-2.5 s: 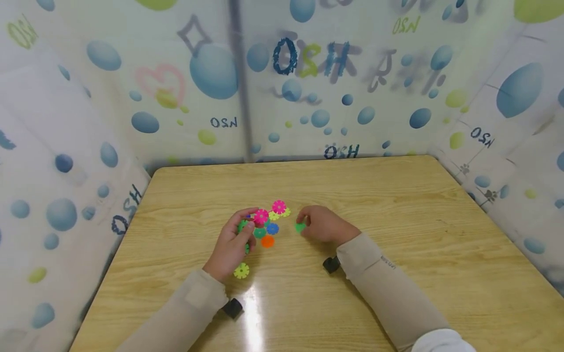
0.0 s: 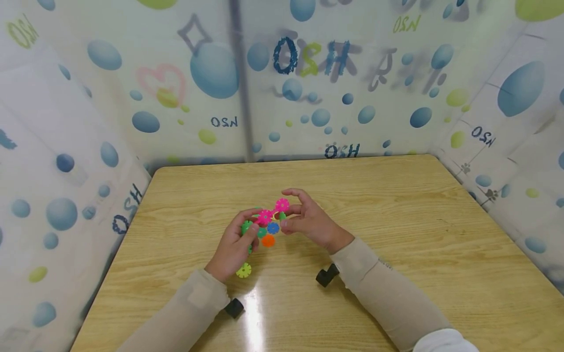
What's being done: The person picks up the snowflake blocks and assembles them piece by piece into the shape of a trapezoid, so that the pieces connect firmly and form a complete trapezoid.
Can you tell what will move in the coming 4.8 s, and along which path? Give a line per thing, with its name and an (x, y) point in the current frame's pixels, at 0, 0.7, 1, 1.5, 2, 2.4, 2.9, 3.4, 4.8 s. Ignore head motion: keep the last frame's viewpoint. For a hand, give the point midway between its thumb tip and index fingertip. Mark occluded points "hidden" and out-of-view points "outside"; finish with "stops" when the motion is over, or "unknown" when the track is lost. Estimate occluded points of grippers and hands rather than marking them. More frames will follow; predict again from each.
green snowflake block: (282, 217) (278, 217) (274, 218) (263, 214) stops
yellow snowflake block: (285, 211) (285, 211) (285, 211) (285, 211) (288, 232) (293, 242) (278, 229) (277, 228) (272, 225)
right hand: (276, 207) (273, 209) (269, 210) (282, 217) (282, 232) (286, 244) (273, 217) stops

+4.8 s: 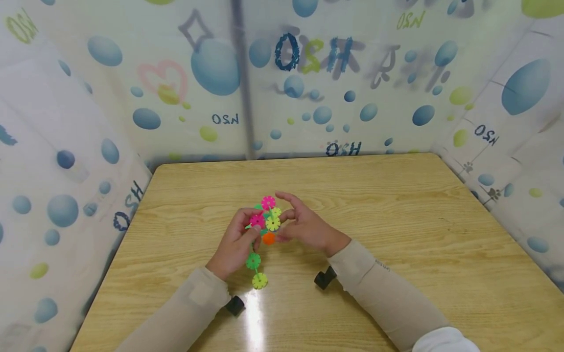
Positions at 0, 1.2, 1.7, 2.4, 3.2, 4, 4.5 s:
green snowflake block: (267, 213) (259, 208) stops
yellow snowflake block: (273, 223) (265, 216) stops
orange snowflake block: (269, 239) (285, 244) (273, 229) (272, 226) hidden hidden hidden
blue snowflake block: (273, 226) (273, 226) (273, 226) (273, 226) (273, 226) (282, 236) (284, 246)
left hand: (256, 219) (248, 214) stops
right hand: (271, 213) (280, 244) (270, 227) (271, 225) (271, 224) (274, 237) (279, 246)

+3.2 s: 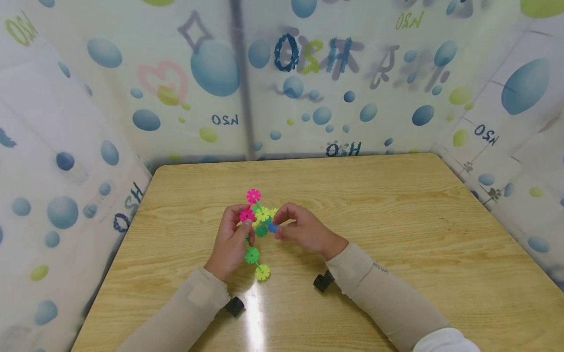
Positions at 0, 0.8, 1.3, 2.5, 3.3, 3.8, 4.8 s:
multicolored snowflake block assembly: (248, 225) (247, 225) (248, 225) (250, 227) (252, 228) (252, 228) (259, 227)
green snowflake block: (256, 207) (257, 208) (257, 209) (257, 208) (259, 209) (260, 209) (272, 208)
blue snowflake block: (273, 228) (282, 236) (284, 247) (273, 226) stops
left hand: (245, 214) (245, 214) (246, 214) (247, 215) (249, 217) (251, 216) (258, 217)
right hand: (271, 225) (274, 238) (279, 247) (272, 225) (265, 218) (266, 217) (270, 207)

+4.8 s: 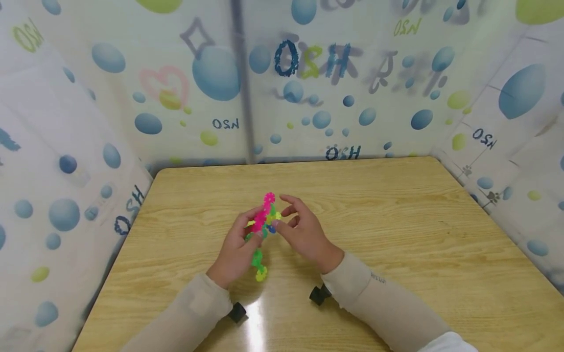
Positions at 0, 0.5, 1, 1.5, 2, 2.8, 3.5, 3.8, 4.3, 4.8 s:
multicolored snowflake block assembly: (259, 230) (268, 235) (283, 234) (296, 231) (294, 233) stops
green snowflake block: (272, 210) (277, 210) (281, 210) stops
orange snowflake block: hidden hidden hidden (246, 241) (246, 239) (249, 245) (264, 240) (268, 241) stops
left hand: (258, 219) (273, 228) (274, 231) (241, 230) (241, 241) (244, 247) (260, 237) (262, 238) (266, 231) (268, 229)
right hand: (270, 209) (268, 213) (277, 206) (283, 206) (279, 210) stops

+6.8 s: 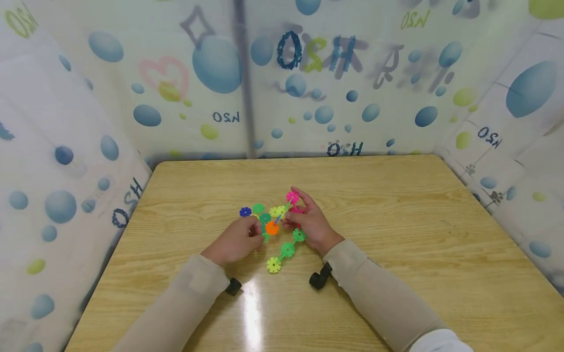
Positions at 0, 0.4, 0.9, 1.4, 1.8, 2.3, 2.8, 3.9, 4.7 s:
teal snowflake block: (260, 228) (260, 228) (260, 228) (260, 228) (260, 228) (260, 228) (260, 228) (261, 244) (264, 241)
left hand: (258, 238) (257, 237) (265, 233) (268, 234) (268, 234) (272, 235) (259, 226) (255, 243) (257, 236)

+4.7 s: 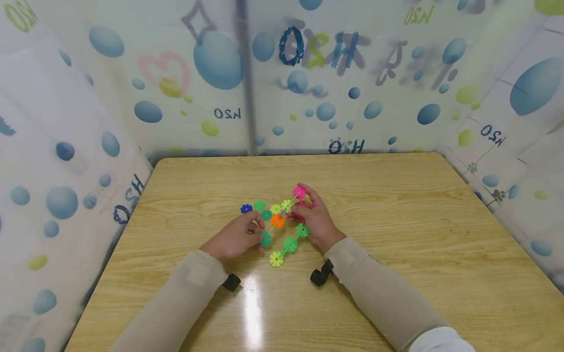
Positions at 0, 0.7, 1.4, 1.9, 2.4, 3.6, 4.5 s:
teal snowflake block: (265, 239) (267, 239) (265, 236) (264, 234) (261, 227) (269, 240) (270, 246)
left hand: (259, 234) (264, 225) (262, 221) (262, 220) (259, 215) (270, 227) (271, 232)

